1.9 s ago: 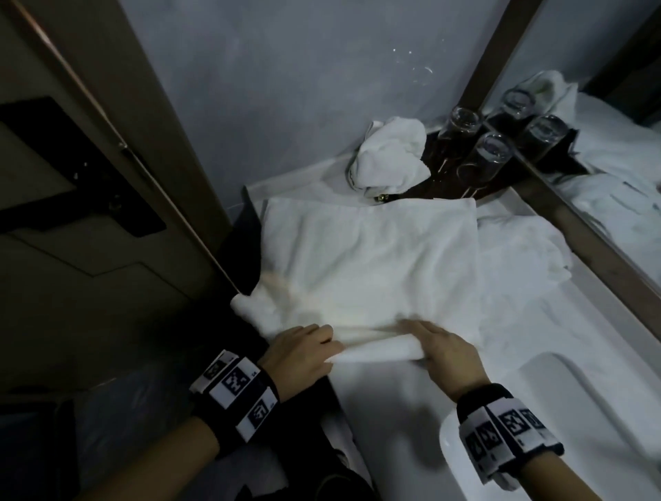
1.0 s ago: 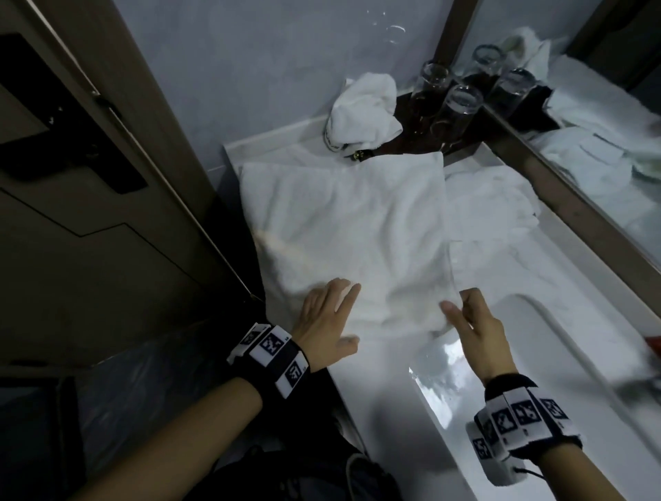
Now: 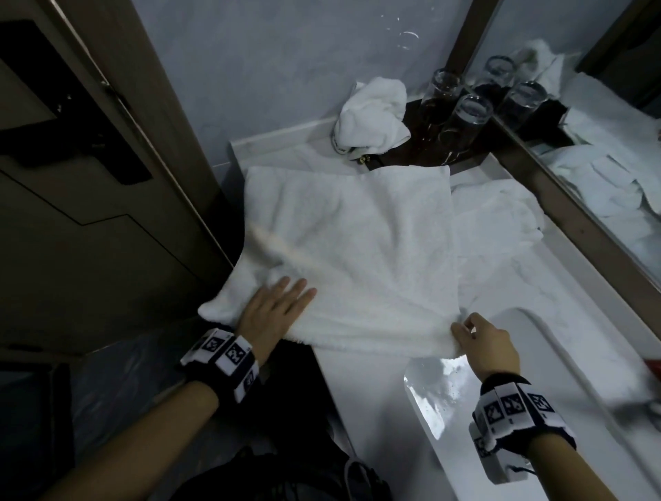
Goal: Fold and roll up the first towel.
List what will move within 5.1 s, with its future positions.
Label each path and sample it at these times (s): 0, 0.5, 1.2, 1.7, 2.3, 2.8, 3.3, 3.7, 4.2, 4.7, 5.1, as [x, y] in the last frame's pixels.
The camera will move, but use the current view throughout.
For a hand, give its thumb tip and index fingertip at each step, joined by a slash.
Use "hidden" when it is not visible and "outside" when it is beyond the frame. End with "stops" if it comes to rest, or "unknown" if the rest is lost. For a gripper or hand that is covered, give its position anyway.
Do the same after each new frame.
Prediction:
white towel with red lettering: [351, 260] [344, 259] [344, 240] [342, 202] [347, 208] [347, 208] [344, 198] [327, 200] [337, 209] [326, 218] [322, 225]
left hand: [291, 321]/[312, 304] [219, 320]/[228, 320] [209, 239]/[216, 241] [223, 153]/[225, 154] [249, 181]/[232, 167] [268, 189]/[251, 178] [283, 144]/[293, 107] [322, 264]/[343, 223] [292, 246]/[329, 216] [330, 307]/[344, 275] [314, 317]/[334, 278]
right hand: [458, 324]/[465, 336] [456, 324]/[468, 329] [459, 301]/[457, 288] [459, 175]/[456, 182] [438, 172]/[449, 178] [409, 179]/[425, 177] [412, 199]/[425, 211] [380, 231]/[400, 216] [377, 266]/[378, 275] [370, 277]/[367, 281] [362, 311]/[393, 275]

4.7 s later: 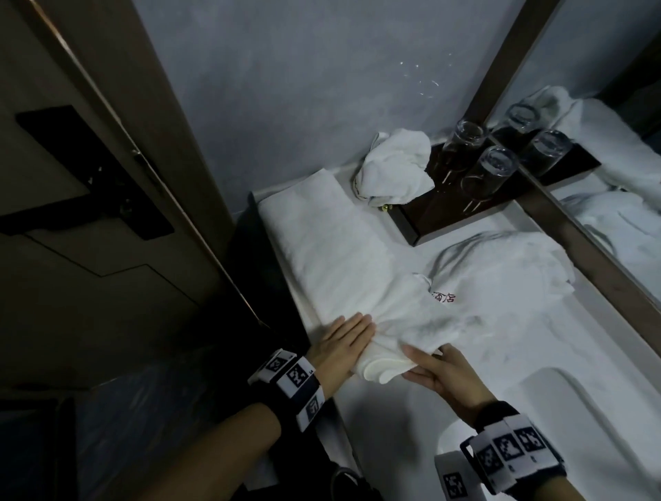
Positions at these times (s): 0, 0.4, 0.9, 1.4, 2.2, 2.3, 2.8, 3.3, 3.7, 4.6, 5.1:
white towel with red lettering: [353, 277] [351, 287] [356, 284] [358, 286] [344, 287] [343, 293] [339, 305] [348, 327] [376, 283] [345, 307] [354, 315]
left hand: [359, 374]/[372, 336] [344, 385]/[364, 343] [322, 356]/[339, 309] [321, 345]/[337, 307] [358, 382]/[373, 369] [339, 379]/[354, 373] [348, 424]/[370, 398] [377, 298]/[388, 305] [366, 228]/[377, 229] [324, 337]/[300, 295] [329, 341]/[289, 302]
right hand: [402, 345]/[398, 345] [395, 382]/[427, 343] [377, 409]/[355, 393] [392, 412]/[385, 411] [406, 396]/[392, 349] [408, 380]/[397, 345] [386, 319]/[387, 337] [388, 349]/[387, 321] [432, 320]/[429, 298] [383, 349]/[390, 325] [410, 361]/[419, 363]

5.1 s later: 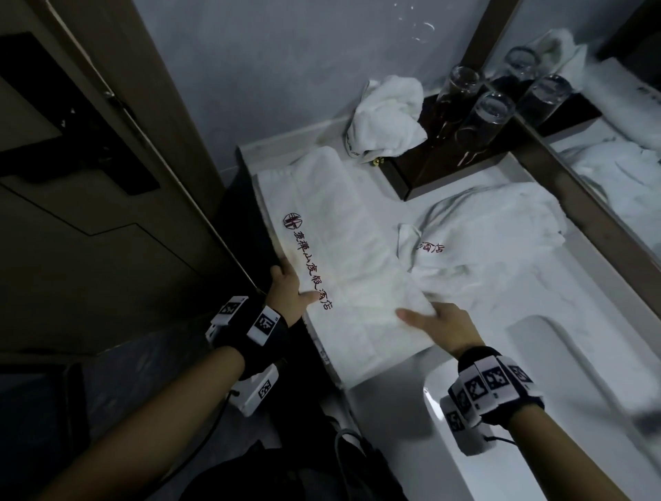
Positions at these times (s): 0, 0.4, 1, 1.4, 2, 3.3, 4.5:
white towel with red lettering: [343, 267] [356, 281] [346, 271] [353, 264] [357, 259] [354, 256] [353, 248]
left hand: [319, 292]/[279, 256] [332, 307]/[334, 267] [292, 203]/[288, 177] [310, 184]/[311, 166] [312, 187]/[303, 178] [317, 221]/[314, 189] [343, 194]/[354, 191]
right hand: [398, 309]/[407, 312] [430, 339]/[442, 350] [353, 225]/[355, 217] [350, 178]/[338, 154] [334, 179]/[341, 164] [321, 199]/[333, 164] [351, 171]/[364, 178]

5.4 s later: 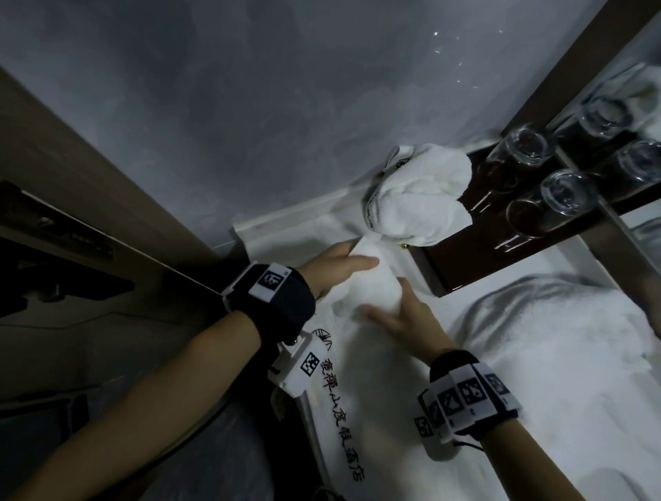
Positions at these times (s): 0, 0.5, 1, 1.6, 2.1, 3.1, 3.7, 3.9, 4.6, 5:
white towel with red lettering: [384, 377] [380, 369] [373, 370] [365, 350] [337, 330] [338, 394] [348, 420] [352, 415] [349, 404] [349, 426]
left hand: [378, 256]/[383, 250] [325, 265]/[336, 231] [304, 275]/[341, 239] [330, 235]/[323, 232] [277, 301]/[285, 270] outside/[350, 468] outside/[327, 478] outside/[310, 476] outside/[330, 494] outside/[332, 463]
right hand: [363, 303]/[378, 283] [375, 294]/[379, 306] [360, 316]/[375, 306] [421, 404]/[420, 376] [374, 456]/[362, 414] [387, 500]/[381, 450] outside/[421, 495] [410, 490]/[427, 487] [408, 486]/[396, 468] outside/[397, 482]

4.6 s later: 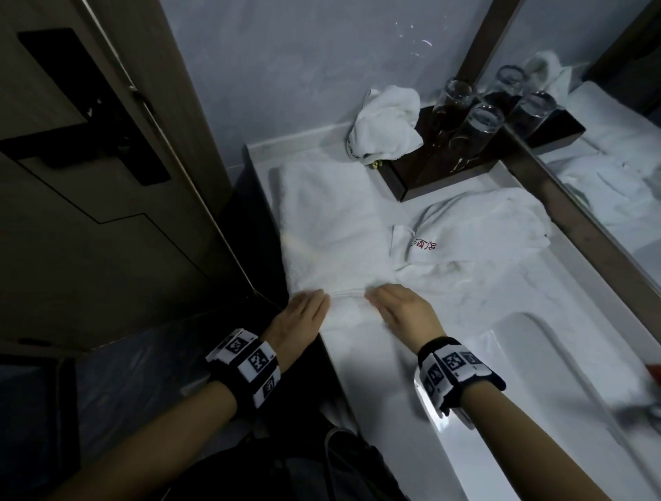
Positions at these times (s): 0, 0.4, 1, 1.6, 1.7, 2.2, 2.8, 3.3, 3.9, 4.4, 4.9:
white towel with red lettering: [335, 246] [334, 260] [331, 261] [333, 263] [331, 268] [324, 247] [319, 226] [301, 192] [303, 157] [306, 143] [310, 131]
left hand: [313, 322]/[319, 318] [310, 321]/[321, 289] [309, 306]/[316, 305] [311, 305]/[312, 273] [302, 295]/[306, 267] [290, 261]/[296, 242] [295, 245]/[298, 200] [310, 208]/[309, 213] [302, 178]/[310, 169] [284, 149]/[287, 154] [287, 155]/[282, 149]
right hand: [377, 306]/[368, 296] [378, 323]/[369, 300] [366, 266]/[384, 266] [371, 298]/[366, 258] [368, 299]/[368, 260] [357, 228]/[369, 236] [340, 262]/[349, 210] [297, 235]/[330, 233] [333, 139]/[325, 170] [328, 130]/[327, 150] [349, 107]/[345, 149]

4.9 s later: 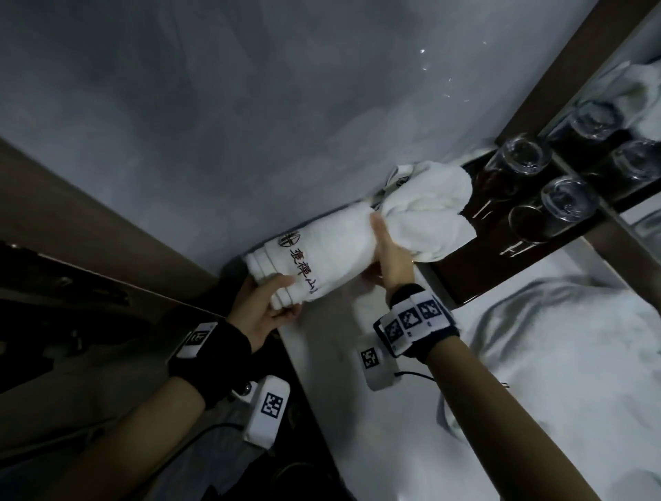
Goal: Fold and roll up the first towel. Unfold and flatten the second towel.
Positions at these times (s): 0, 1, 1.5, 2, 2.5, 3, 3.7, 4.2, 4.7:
white towel with red lettering: [322, 251] [350, 243] [346, 244] [346, 247] [346, 247] [346, 247] [346, 247] [349, 247] [303, 265]
small crumpled white washcloth: [429, 209] [429, 209] [429, 209] [429, 209] [429, 209] [478, 199] [502, 258] [497, 261] [497, 261]
left hand: [295, 279]/[288, 263] [322, 268]/[317, 254] [319, 279]/[294, 265] [334, 326]/[339, 312] [383, 344]/[397, 313] [487, 217]/[457, 155] [483, 283]/[498, 241] [415, 288]/[416, 244] [319, 298]/[367, 242]
right hand: [373, 209]/[368, 240] [388, 238]/[384, 267] [377, 251]/[373, 261] [453, 296]/[466, 303] [458, 311]/[468, 295] [463, 319]/[462, 308] [462, 321]/[470, 289] [456, 316]/[478, 288] [441, 326]/[473, 290]

